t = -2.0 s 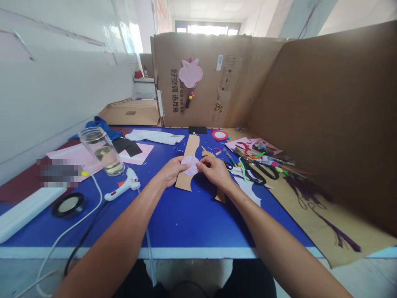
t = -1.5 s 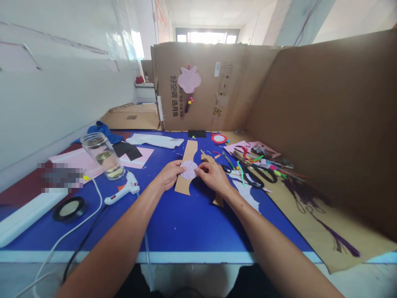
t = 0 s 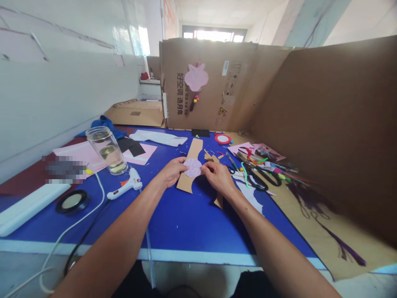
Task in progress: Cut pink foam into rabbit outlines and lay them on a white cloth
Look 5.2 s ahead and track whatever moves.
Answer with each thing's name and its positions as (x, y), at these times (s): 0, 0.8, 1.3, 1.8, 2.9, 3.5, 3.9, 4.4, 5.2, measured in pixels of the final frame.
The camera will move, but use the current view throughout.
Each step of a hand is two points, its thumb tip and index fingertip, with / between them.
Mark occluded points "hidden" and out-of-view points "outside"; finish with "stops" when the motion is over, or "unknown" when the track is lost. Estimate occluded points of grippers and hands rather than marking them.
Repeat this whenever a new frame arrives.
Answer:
small black-handled scissors: (231, 171) hidden hidden hidden hidden hidden hidden (223, 167) (194, 165)
right hand: (203, 167)/(201, 172) (206, 166)/(202, 168) (202, 168)/(201, 172) (203, 168)/(202, 172) (203, 168)/(202, 172) (203, 168)/(202, 172) (211, 162)/(208, 162) (226, 170)/(226, 166) (198, 170)/(195, 163)

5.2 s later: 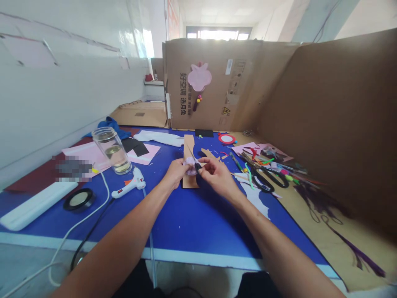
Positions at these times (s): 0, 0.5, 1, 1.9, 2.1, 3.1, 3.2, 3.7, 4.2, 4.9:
pink paper cutout: (190, 165) (192, 163) (184, 158) (183, 158) (183, 157) (185, 158) (185, 158) (185, 158) (185, 158) (190, 159)
brown cardboard piece: (189, 159) (190, 155) (181, 154) (180, 155) (179, 154) (182, 155) (182, 155) (182, 155) (182, 155) (187, 155)
small black-handled scissors: (197, 165) (190, 171) (205, 166) (200, 168) (200, 168) (200, 170) (200, 170) (199, 170) (199, 169) (212, 167)
left hand: (194, 166)/(193, 165) (197, 165)/(197, 165) (187, 156)/(186, 154) (186, 157)/(185, 153) (186, 156)/(184, 153) (189, 158)/(188, 155) (189, 158)/(188, 155) (189, 158)/(188, 155) (188, 158)/(188, 155) (193, 160)/(193, 157)
right hand: (200, 170)/(197, 163) (191, 180)/(187, 170) (200, 167)/(199, 169) (195, 170)/(195, 173) (195, 169)/(193, 173) (195, 170)/(193, 174) (195, 170)/(193, 174) (195, 170)/(193, 173) (195, 170)/(193, 172) (218, 176)/(212, 175)

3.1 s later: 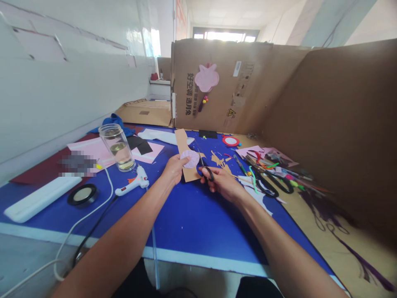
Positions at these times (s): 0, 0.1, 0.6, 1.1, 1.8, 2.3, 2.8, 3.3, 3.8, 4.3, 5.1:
pink paper cutout: (190, 158) (190, 158) (190, 158) (190, 158) (194, 160) (197, 163) (198, 164) (202, 167) (205, 166) (204, 169) (207, 170)
brown cardboard piece: (187, 155) (187, 155) (187, 155) (187, 155) (191, 155) (194, 157) (195, 158) (200, 160) (204, 160) (203, 161) (206, 163)
small black-handled scissors: (205, 171) (205, 171) (204, 170) (204, 170) (216, 168) (219, 173) (220, 175) hidden hidden hidden hidden
left hand: (194, 158)/(192, 155) (194, 158)/(193, 155) (194, 159)/(193, 155) (193, 158)/(193, 155) (197, 160)/(198, 157) (201, 162)/(200, 160) (202, 164)/(200, 161) (207, 167)/(206, 165) (206, 163)/(202, 165) (207, 165)/(205, 166) (211, 170)/(208, 171)
right hand: (200, 171)/(198, 175) (200, 171)/(198, 174) (200, 171)/(197, 173) (200, 171)/(197, 173) (222, 178)/(216, 176) (224, 177)/(220, 178) (223, 178)/(220, 181) (204, 168)/(208, 169) (209, 166)/(216, 169) (207, 168)/(213, 171) (210, 165)/(214, 170)

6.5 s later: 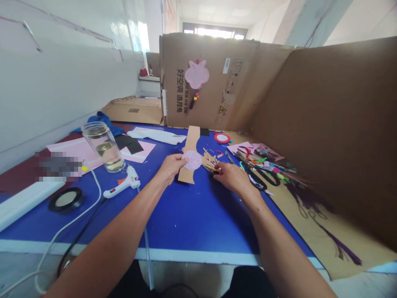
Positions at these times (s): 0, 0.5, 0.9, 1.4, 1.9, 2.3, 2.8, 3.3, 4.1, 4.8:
pink paper cutout: (192, 160) (193, 160) (193, 158) (193, 160) (196, 165) (198, 168) stops
brown cardboard piece: (190, 155) (191, 154) (191, 152) (191, 154) (195, 159) (196, 161) (195, 163) (195, 165) (194, 167) (190, 173)
small black-handled scissors: (215, 171) (210, 168) (201, 173) (212, 163) (216, 166) (214, 168) (214, 169) (213, 170) (214, 172) (215, 168)
left hand: (192, 159)/(190, 161) (193, 160)/(193, 159) (192, 159)/(195, 157) (192, 161)/(194, 159) (196, 165)/(195, 165) (197, 167)/(196, 167) (196, 170)/(194, 169) (196, 171)/(194, 171) (196, 174)/(195, 173) (195, 170)/(193, 170)
right hand: (217, 176)/(215, 170) (207, 172)/(205, 165) (199, 174)/(197, 168) (209, 167)/(208, 161) (213, 173)/(211, 167) (213, 173)/(210, 168) (213, 176)/(210, 170) (213, 178)/(209, 172) (213, 180)/(209, 175) (210, 172)/(210, 168)

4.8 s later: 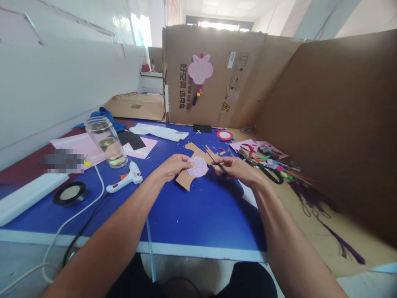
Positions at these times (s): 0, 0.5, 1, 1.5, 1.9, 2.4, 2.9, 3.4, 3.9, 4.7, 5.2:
pink paper cutout: (197, 166) (198, 162) (202, 171) (196, 161) (176, 141) (177, 143) (182, 144) (182, 144) (184, 145) (194, 146) (187, 143)
brown cardboard piece: (192, 170) (193, 167) (199, 174) (199, 167) (186, 144) (185, 144) (189, 146) (189, 145) (190, 147) (199, 152) (189, 145)
small black-handled scissors: (218, 165) (212, 157) (212, 162) (220, 154) (201, 161) (193, 166) (196, 164) (196, 164) (197, 163) (205, 165) (197, 165)
left hand: (197, 167)/(195, 167) (199, 161)/(198, 161) (203, 167)/(198, 168) (195, 161)/(190, 163) (175, 144)/(173, 145) (176, 146)/(174, 147) (182, 148)/(180, 149) (182, 148)/(180, 149) (185, 148)/(182, 150) (191, 150)/(190, 147) (185, 147)/(185, 141)
right hand: (212, 169)/(212, 165) (206, 162)/(210, 153) (206, 168)/(207, 158) (212, 156)/(214, 150) (193, 167)/(196, 165) (186, 169)/(190, 171) (190, 164)/(191, 167) (189, 165)/(191, 166) (190, 164)/(193, 165) (198, 168)/(198, 167) (194, 166)/(193, 162)

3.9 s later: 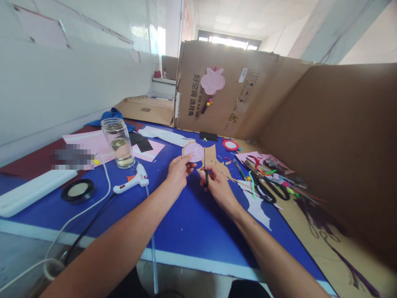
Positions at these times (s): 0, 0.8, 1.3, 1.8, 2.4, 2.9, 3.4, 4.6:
pink paper cutout: (194, 151) (203, 154) (196, 150) (190, 146) (188, 146) (190, 147) (202, 157) (205, 168)
brown cardboard piece: (198, 154) (208, 160) (198, 152) (192, 146) (191, 146) (192, 148) (204, 162) (205, 161)
small black-handled scissors: (206, 171) (212, 173) (206, 173) (189, 172) (192, 173) (192, 173) hidden hidden
brown cardboard offcut: hidden (216, 166) (216, 166) (216, 166) (226, 157) stops
left hand: (193, 154)/(191, 156) (200, 157)/(199, 154) (194, 154)/(194, 147) (188, 148)/(189, 140) (187, 149)/(187, 142) (188, 151)/(188, 145) (203, 159)/(200, 157) (206, 166)/(201, 168)
right hand: (199, 171)/(201, 172) (205, 175)/(205, 174) (204, 174)/(201, 169) (187, 184)/(185, 173) (206, 161)/(201, 160) (195, 175)/(194, 167) (219, 164)/(215, 164) (209, 163)/(213, 170)

